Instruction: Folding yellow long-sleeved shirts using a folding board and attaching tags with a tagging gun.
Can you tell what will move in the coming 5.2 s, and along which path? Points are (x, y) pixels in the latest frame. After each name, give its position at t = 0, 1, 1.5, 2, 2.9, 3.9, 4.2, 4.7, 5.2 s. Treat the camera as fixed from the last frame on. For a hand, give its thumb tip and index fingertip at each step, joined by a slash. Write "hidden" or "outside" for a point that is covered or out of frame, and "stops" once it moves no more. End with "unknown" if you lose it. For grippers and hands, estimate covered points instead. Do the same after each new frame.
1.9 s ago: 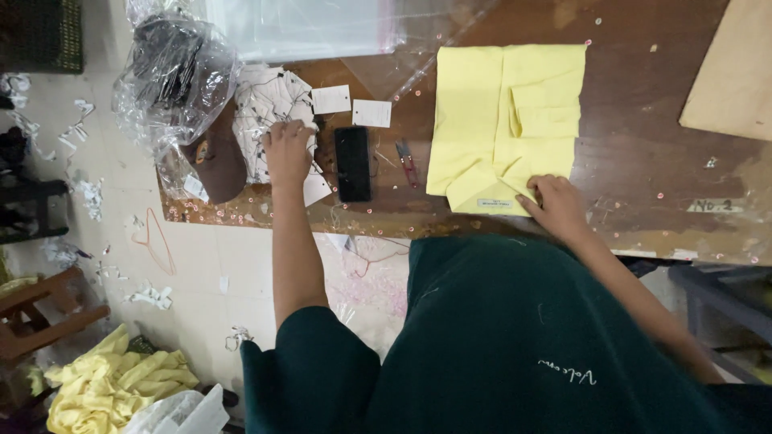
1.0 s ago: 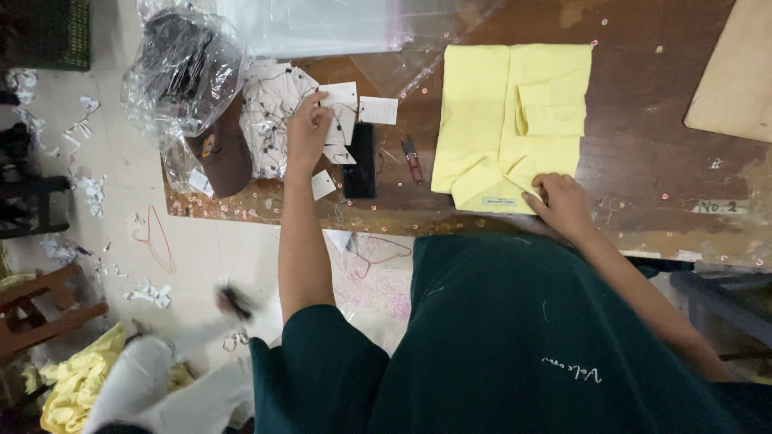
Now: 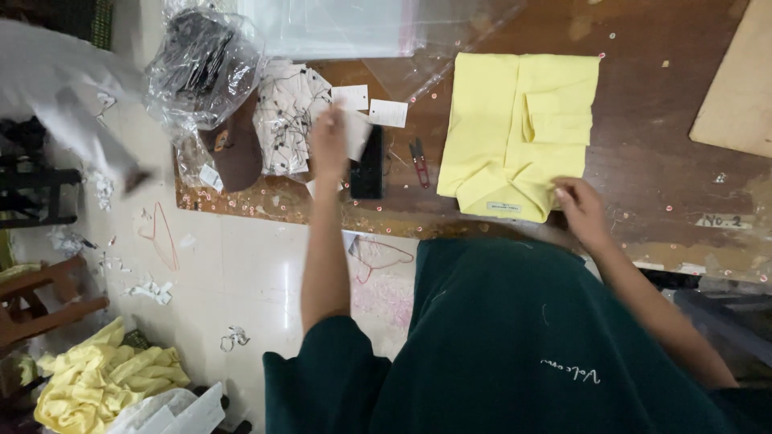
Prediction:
white hang tag with string: (356, 135) (568, 229) (551, 242) (541, 240) (539, 241) (542, 228) (543, 230) (546, 230) (552, 230)
left hand: (343, 115)/(344, 114) (491, 207)/(497, 195) (519, 211)/(530, 199) (528, 200)/(528, 201) (521, 176)/(518, 176) (549, 199)/(553, 180) (543, 195)/(548, 176) (544, 203)/(554, 189) (548, 200)/(561, 183)
right hand: (555, 192)/(553, 183) (603, 175)/(586, 187) (553, 207)/(551, 201) (534, 214)/(530, 213) (549, 232)/(543, 222) (547, 218)/(552, 217) (543, 220)/(542, 217) (549, 207)/(548, 204) (555, 203)/(554, 198)

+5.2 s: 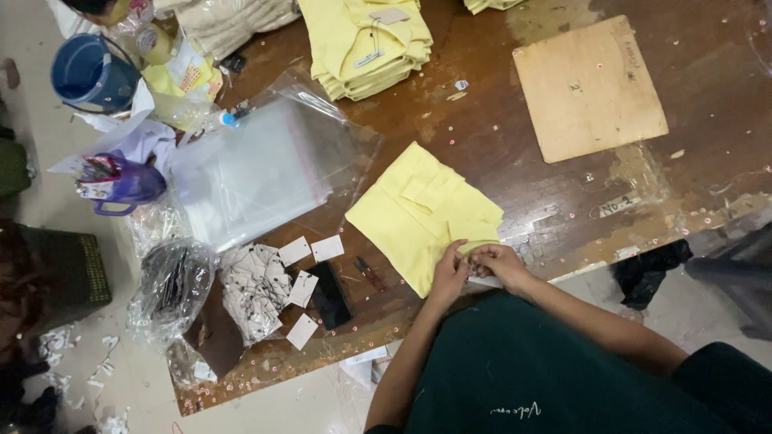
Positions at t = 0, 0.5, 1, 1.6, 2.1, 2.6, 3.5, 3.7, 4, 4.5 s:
white hang tag with string: (484, 280) (484, 280) (485, 280) (481, 282) (477, 270) stops
right hand: (474, 258)/(473, 255) (471, 258)/(471, 257) (471, 258)/(470, 257) (474, 258)/(471, 257) (476, 272)/(483, 261) (481, 277)/(483, 259) (479, 278)/(482, 265) stops

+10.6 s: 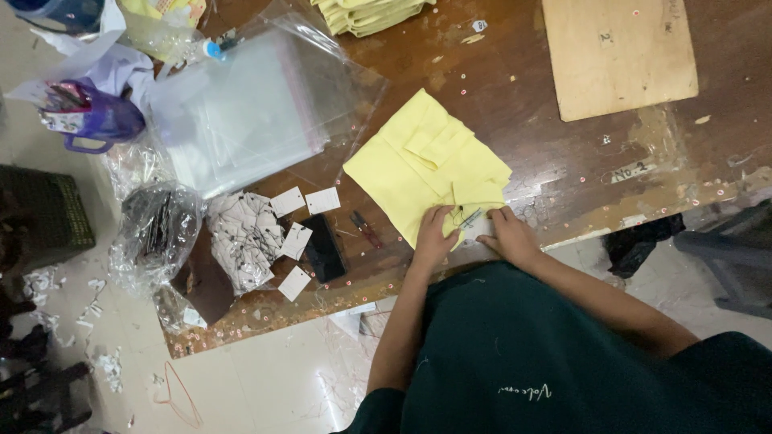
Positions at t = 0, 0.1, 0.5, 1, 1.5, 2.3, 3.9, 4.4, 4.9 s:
folded yellow shirt: (428, 168) (428, 168) (427, 171) (427, 169) (435, 162) outside hidden hidden outside
white hang tag with string: (480, 228) (480, 234) (445, 187) (440, 188) (443, 178) outside hidden hidden hidden
left hand: (459, 233)/(453, 207) (457, 232)/(453, 210) (430, 232)/(428, 223) (418, 224)/(397, 222) (422, 186)/(390, 187) outside (484, 118)/(465, 101) (481, 109)/(467, 91) (488, 111)/(471, 93)
right hand: (480, 240)/(488, 218) (481, 246)/(492, 228) (462, 183)/(452, 168) (467, 159)/(482, 146) (473, 151)/(485, 166) outside unknown

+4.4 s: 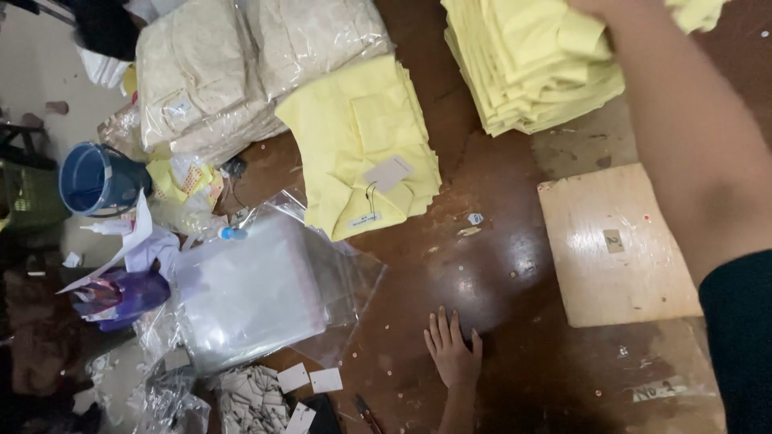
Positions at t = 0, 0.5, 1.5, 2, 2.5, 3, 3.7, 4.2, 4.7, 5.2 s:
left hand: (470, 332)/(455, 313) (476, 338)/(459, 313) outside outside outside outside outside outside outside outside

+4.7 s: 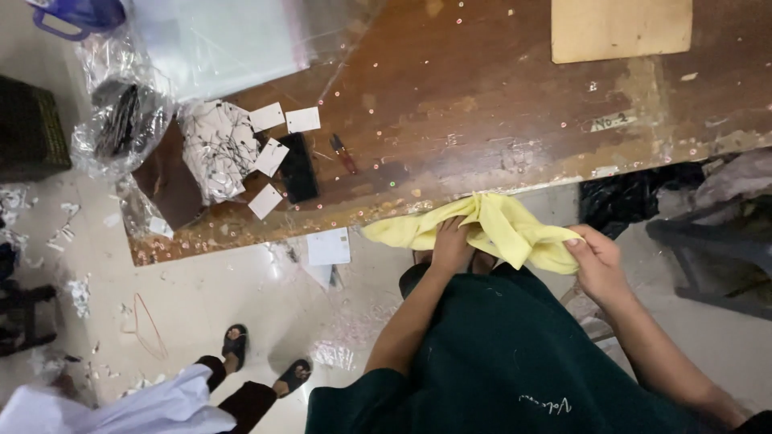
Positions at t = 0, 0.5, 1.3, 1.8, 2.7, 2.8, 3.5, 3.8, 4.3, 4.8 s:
yellow long-sleeved shirt: (489, 231) (542, 238) (540, 220) (536, 198) (643, 102) (603, 74) (504, 71) (506, 66) (494, 72) (494, 72)
left hand: (476, 243)/(476, 227) (499, 244)/(492, 237) (475, 222)/(478, 216) (474, 194)/(476, 186) (490, 194)/(497, 207) (434, 188)/(444, 199) (402, 116)/(388, 94) (399, 103)/(388, 79) (390, 104)/(379, 80) (392, 103)/(379, 82)
right hand: (572, 240)/(560, 239) (635, 240)/(617, 235) (647, 231)/(634, 228) (651, 212)/(650, 208) outside outside (523, 130)/(542, 105) (478, 96)/(490, 67) (449, 91)/(464, 68) (449, 91)/(465, 66)

